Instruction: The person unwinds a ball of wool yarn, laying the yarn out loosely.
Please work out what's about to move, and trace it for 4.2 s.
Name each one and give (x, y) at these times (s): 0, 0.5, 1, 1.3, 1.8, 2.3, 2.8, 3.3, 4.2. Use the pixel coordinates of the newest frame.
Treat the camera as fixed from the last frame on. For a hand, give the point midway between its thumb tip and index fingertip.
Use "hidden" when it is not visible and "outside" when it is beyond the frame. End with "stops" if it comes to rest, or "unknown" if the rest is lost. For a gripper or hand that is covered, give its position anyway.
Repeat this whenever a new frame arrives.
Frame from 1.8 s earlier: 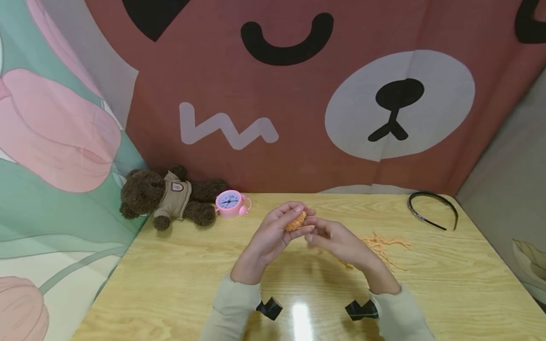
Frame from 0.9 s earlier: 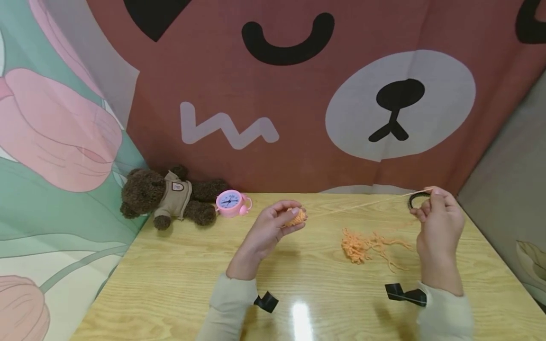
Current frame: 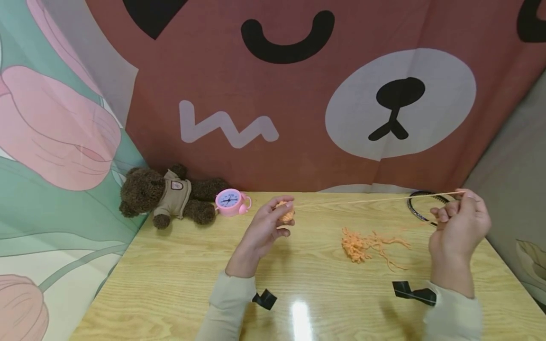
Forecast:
orange yarn ball: (286, 213) (278, 202) (284, 206) (301, 218) (296, 217) (283, 205) (264, 198) (269, 198) (279, 205)
left hand: (296, 202) (277, 190) (285, 194) (306, 205) (303, 206) (280, 195) (257, 190) (263, 188) (277, 192)
right hand: (464, 191) (469, 193) (422, 185) (347, 198) (341, 210) (374, 197) (383, 196) (364, 225) (411, 200)

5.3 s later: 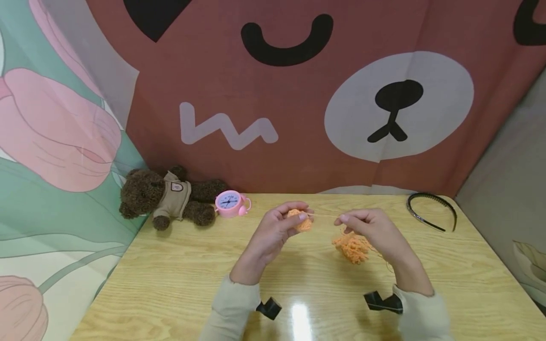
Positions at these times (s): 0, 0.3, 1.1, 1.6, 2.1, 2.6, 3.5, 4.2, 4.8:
orange yarn ball: (300, 221) (290, 213) (267, 201) (261, 199) (265, 209) (259, 208) (265, 207) (287, 208) (283, 208)
left hand: (310, 211) (298, 204) (266, 188) (259, 186) (269, 191) (261, 191) (267, 190) (297, 201) (294, 200)
right hand: (341, 219) (363, 207) (361, 224) (370, 208) (374, 205) (391, 199) (387, 211) (328, 208) (316, 225)

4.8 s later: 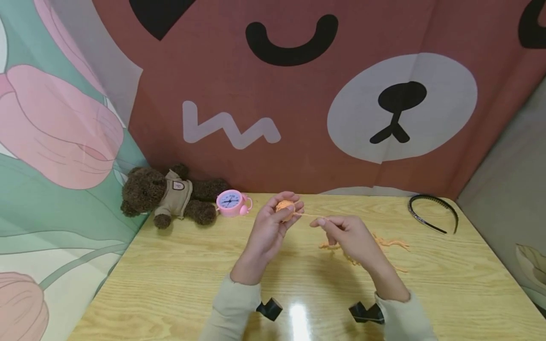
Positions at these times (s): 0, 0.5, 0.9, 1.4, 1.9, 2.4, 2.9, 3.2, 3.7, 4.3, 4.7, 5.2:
orange yarn ball: (286, 207) (267, 202) (265, 203) (264, 205) (262, 208) (265, 200) (272, 201) (279, 204) (296, 213) stops
left hand: (297, 200) (274, 191) (271, 188) (268, 189) (263, 190) (266, 190) (272, 191) (281, 195) (301, 203) stops
right hand: (318, 225) (370, 197) (398, 190) (430, 187) (459, 189) (453, 191) (391, 204) (367, 202) (313, 222) (318, 229) (377, 195) (423, 187)

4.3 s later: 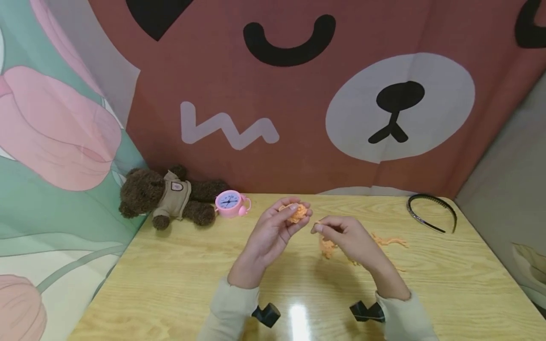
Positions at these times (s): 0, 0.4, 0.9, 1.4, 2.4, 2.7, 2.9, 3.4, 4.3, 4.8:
orange yarn ball: (296, 213) (294, 211) (296, 212) (282, 212) (274, 201) (266, 199) (270, 202) (274, 205) (294, 218) (299, 222)
left hand: (301, 203) (300, 203) (301, 204) (289, 198) (272, 190) (264, 187) (270, 189) (274, 191) (300, 203) (307, 209)
right hand: (317, 228) (376, 194) (422, 186) (433, 187) (451, 187) (463, 188) (482, 193) (530, 216) (410, 191) (321, 212)

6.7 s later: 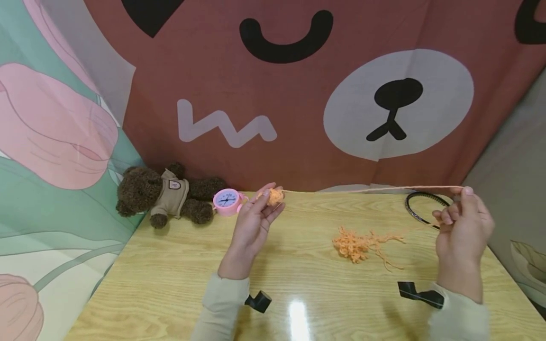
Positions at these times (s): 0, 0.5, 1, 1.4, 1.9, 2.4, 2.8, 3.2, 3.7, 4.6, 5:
orange yarn ball: (275, 196) (266, 195) (293, 207) (297, 210) (287, 203) (279, 200) hidden hidden hidden hidden (296, 232)
left hand: (274, 187) (265, 185) (294, 197) (297, 199) (289, 194) (279, 189) (303, 202) (329, 223) (313, 226) (304, 249) (305, 232)
right hand: (464, 188) (446, 193) (358, 195) (311, 217) (350, 198) (360, 195) (335, 204) (326, 214) (367, 199) (387, 191) (403, 188)

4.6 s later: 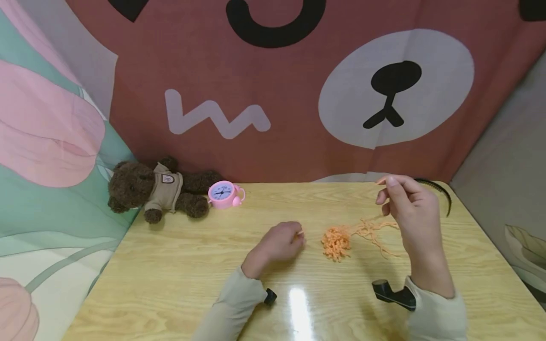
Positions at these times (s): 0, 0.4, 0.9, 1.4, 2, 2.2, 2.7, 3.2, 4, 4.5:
orange yarn ball: hidden (293, 224) (298, 219) (294, 216) (283, 204) (278, 201) (276, 200) (291, 211) (280, 205) (273, 203)
left hand: (301, 241) (302, 224) (310, 211) (306, 214) (293, 202) (287, 198) (286, 198) (301, 207) (291, 203) (283, 199)
right hand: (385, 182) (401, 178) (351, 190) (308, 225) (372, 185) (400, 177) (416, 177) (307, 211) (386, 179) (441, 180)

